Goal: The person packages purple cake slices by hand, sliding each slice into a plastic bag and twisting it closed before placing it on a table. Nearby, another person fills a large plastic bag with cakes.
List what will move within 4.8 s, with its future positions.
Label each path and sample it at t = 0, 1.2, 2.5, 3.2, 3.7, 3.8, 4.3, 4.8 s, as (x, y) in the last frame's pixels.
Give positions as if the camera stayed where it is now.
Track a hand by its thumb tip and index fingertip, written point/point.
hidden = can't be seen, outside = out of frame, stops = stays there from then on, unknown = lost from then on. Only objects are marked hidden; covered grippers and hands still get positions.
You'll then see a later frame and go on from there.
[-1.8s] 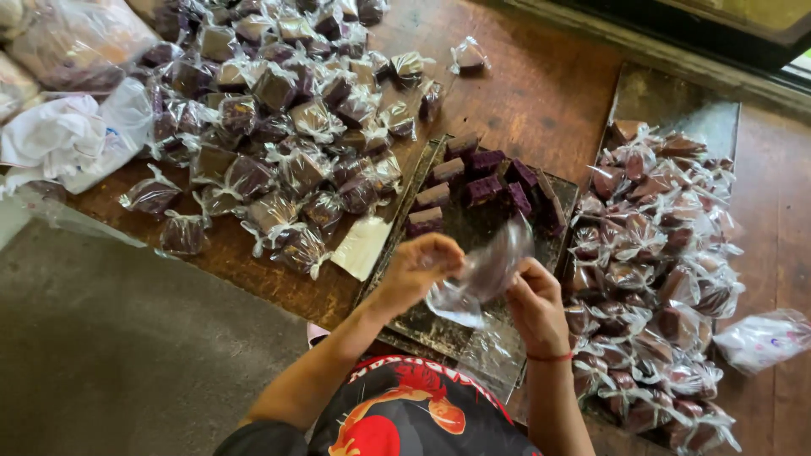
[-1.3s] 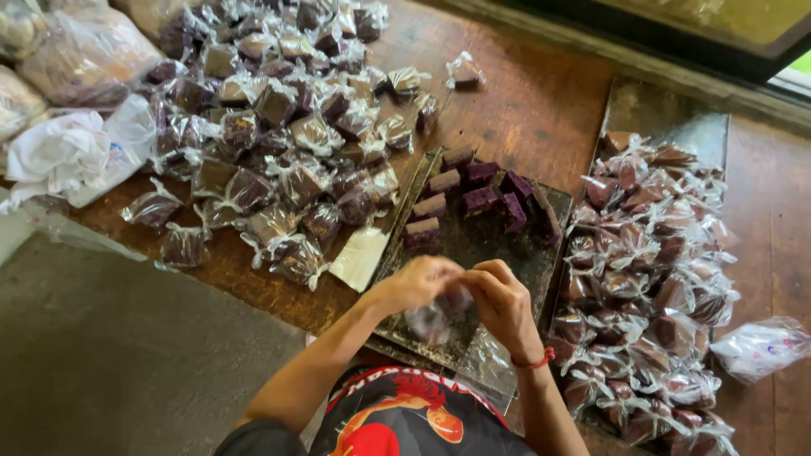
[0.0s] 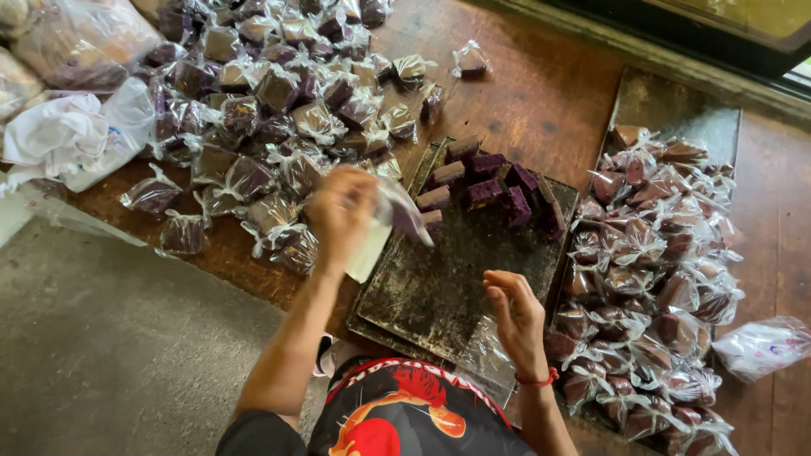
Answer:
purple cake slice: (431, 222) (431, 222) (463, 257) (434, 290) (407, 339) (414, 314) (455, 273) (414, 327)
small clear plastic bag: (488, 352) (483, 280) (454, 268) (435, 288) (420, 337) (427, 319) (454, 273) (414, 324)
left hand: (381, 187)/(380, 190) (461, 284)/(463, 286) (438, 274)/(445, 236) (410, 295)/(434, 270) (427, 297)/(430, 297) (429, 292)/(430, 288) (427, 286)/(434, 293) (419, 308)/(426, 306)
right hand: (491, 286)/(488, 276) (468, 298)/(478, 291) (469, 273)/(481, 253) (427, 300)/(444, 287) (453, 335)/(451, 341) (455, 330)/(453, 335) (420, 319)/(424, 310) (432, 313)/(432, 313)

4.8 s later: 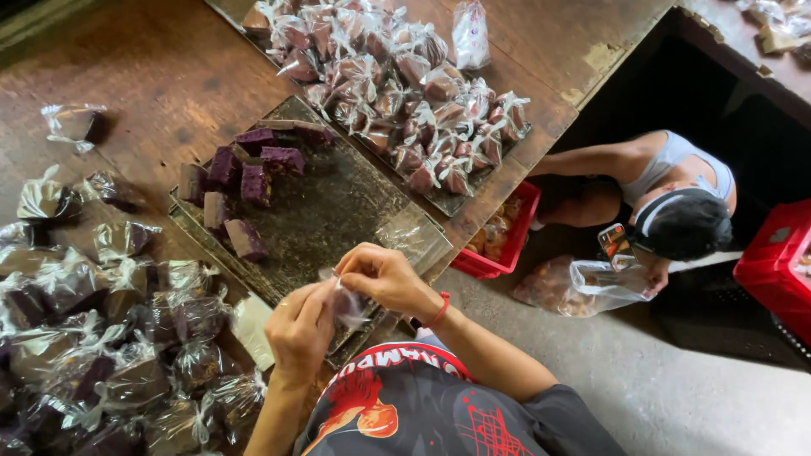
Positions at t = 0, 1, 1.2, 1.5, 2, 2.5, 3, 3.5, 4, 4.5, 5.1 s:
purple cake slice: (345, 304) (162, 349) hidden hidden hidden hidden hidden hidden hidden hidden hidden
small clear plastic bag: (345, 301) (149, 353) hidden hidden hidden hidden hidden hidden hidden hidden hidden
small clear plastic bag: (408, 236) (408, 236) (408, 236) (408, 236) (418, 239) (377, 278) (351, 275) (345, 261) (361, 271) (355, 287) (351, 292)
left hand: (331, 291)/(331, 283) (61, 385)/(67, 383) (127, 343)/(80, 345) (324, 297)/(315, 284) (405, 255)/(405, 245) (366, 274)/(361, 272) (322, 277)/(323, 276) (331, 282)/(338, 287) (335, 286)/(344, 290) (338, 294)/(337, 281) (320, 316)/(334, 294)
right hand: (342, 279)/(343, 279) (337, 318)/(327, 295) (384, 264)/(378, 257) (403, 257)/(397, 252) (428, 261)/(425, 255) (367, 288)/(368, 267) (364, 283)/(370, 251) (354, 286)/(356, 282) (358, 286)/(360, 281) (366, 276)/(375, 276) (375, 260)/(382, 258)

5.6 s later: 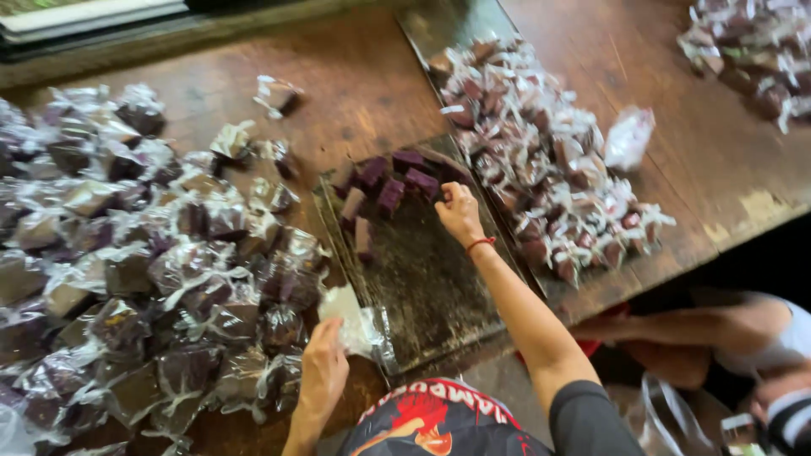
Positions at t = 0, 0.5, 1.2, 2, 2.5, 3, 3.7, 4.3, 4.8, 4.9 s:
purple cake slice: (423, 185) (431, 215) (461, 301) (463, 310) (454, 263) (453, 278) (472, 349) (335, 334) (225, 321) (155, 291)
small clear plastic bag: (362, 329) (381, 293) (445, 305) (450, 305) (441, 266) (437, 276) (454, 349) (333, 332) (228, 317) (157, 286)
left hand: (336, 340)/(339, 319) (381, 296)/(372, 270) (439, 316)/(456, 276) (439, 325)/(448, 294) (434, 294)/(435, 289) (424, 300)/(432, 300) (452, 316)/(454, 311) (425, 330)/(426, 329) (208, 326)/(205, 323) (229, 318)/(215, 314)
right hand: (436, 203)/(443, 189) (435, 230)/(443, 215) (442, 305)/(447, 287) (453, 326)/(459, 314) (481, 304)/(477, 305) (450, 335)/(448, 327) (455, 320)/(452, 317) (445, 339)/(436, 330) (438, 330)/(428, 329) (452, 319)/(442, 320)

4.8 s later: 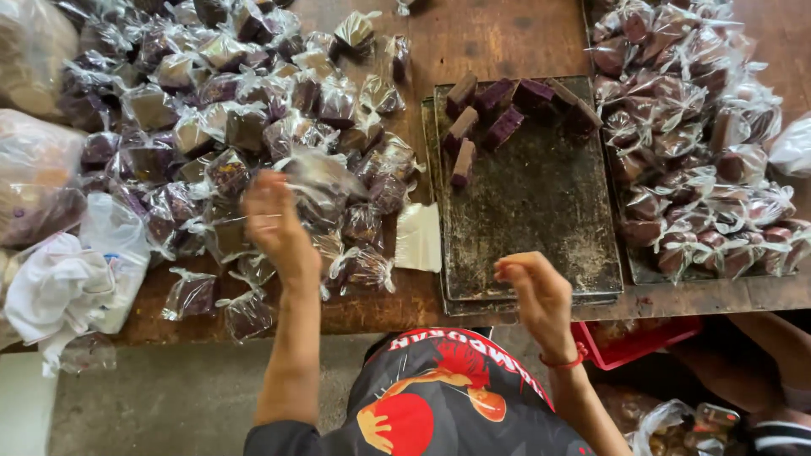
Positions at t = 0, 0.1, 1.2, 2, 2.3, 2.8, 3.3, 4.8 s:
purple cake slice: (319, 184) (266, 133) hidden hidden hidden hidden hidden hidden
small clear plastic bag: (319, 184) (266, 133) hidden hidden hidden hidden hidden hidden
small clear plastic bag: (418, 237) (418, 237) (418, 237) (484, 257) (486, 257) (498, 272) (463, 264) (480, 254)
left hand: (302, 186)/(299, 182) (319, 186)/(308, 178) (414, 223)/(413, 217) (471, 233)/(479, 225) (482, 248)/(484, 225) (462, 218)/(472, 216) (461, 220)/(471, 223) (459, 219)/(467, 211)
right hand: (513, 268)/(502, 263) (528, 263)/(517, 261) (502, 267)/(497, 267) (520, 203)/(505, 219) (518, 203)/(493, 217) (435, 258)/(455, 241) (465, 229)/(469, 240) (506, 222)/(497, 237)

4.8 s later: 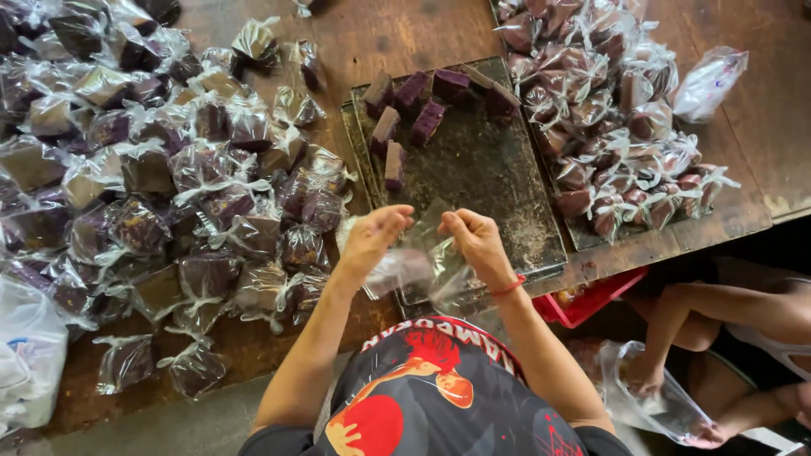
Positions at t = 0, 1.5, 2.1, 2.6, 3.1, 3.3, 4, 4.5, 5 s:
purple cake slice: (394, 166) (394, 166) (402, 152) (392, 176) (402, 228) (406, 230) (404, 219) (416, 247) (323, 199)
small clear plastic bag: (428, 253) (394, 221) (368, 224) (388, 226) (398, 264) (404, 267) (403, 228) (419, 235) (330, 197)
left hand: (401, 222)/(408, 212) (378, 235)/(387, 222) (351, 239)/(349, 221) (374, 235)/(372, 212) (394, 237)/(396, 195) (400, 244)/(406, 197) (395, 236)/(393, 196) (408, 211)/(404, 203) (392, 199)/(389, 191)
right hand: (448, 216)/(442, 232) (410, 203)/(415, 196) (392, 177)/(411, 160) (410, 187)/(411, 153) (412, 242)/(408, 203) (412, 238)/(410, 205) (421, 228)/(419, 221) (445, 207)/(444, 213) (436, 217)/(429, 211)

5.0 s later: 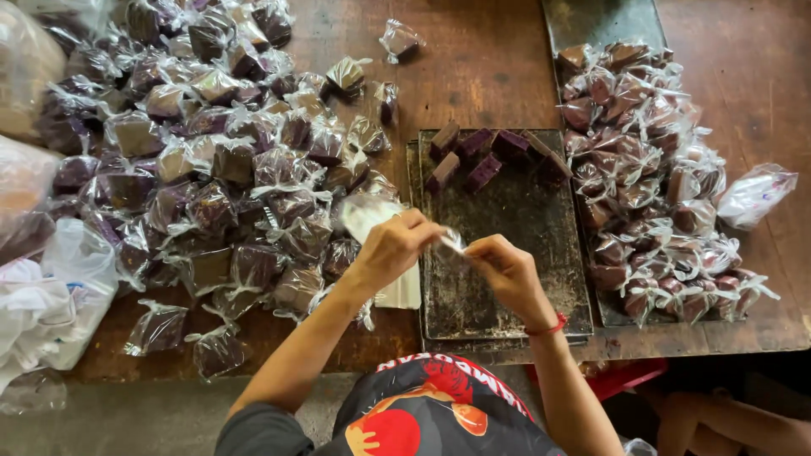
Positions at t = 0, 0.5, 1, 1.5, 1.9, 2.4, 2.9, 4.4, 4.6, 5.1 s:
purple cake slice: (378, 222) (450, 302) (429, 295) (367, 231) (422, 313) (338, 272) (247, 226) stops
small clear plastic bag: (380, 222) (450, 301) (426, 299) (368, 233) (419, 316) (337, 273) (247, 226) stops
small clear plastic bag: hidden hidden hidden (395, 281) (395, 281) (395, 281) (453, 275) (450, 296) (457, 257) (418, 264)
left hand: (436, 236)/(435, 228) (442, 282)/(441, 278) (432, 265)/(436, 266) (361, 228)/(365, 230) (426, 280)/(428, 280) (357, 223)/(341, 198) (445, 255)/(447, 250) (442, 273)/(445, 262) (438, 273)/(445, 251) (396, 275)/(407, 253)
right hand: (474, 261)/(470, 254) (450, 266)/(444, 261) (445, 272)/(443, 261) (456, 277)/(459, 275) (438, 299)/(442, 302) (430, 306)/(429, 298) (480, 265)/(476, 273) (468, 266)/(471, 266) (458, 265)/(463, 262) (460, 227)/(459, 210)

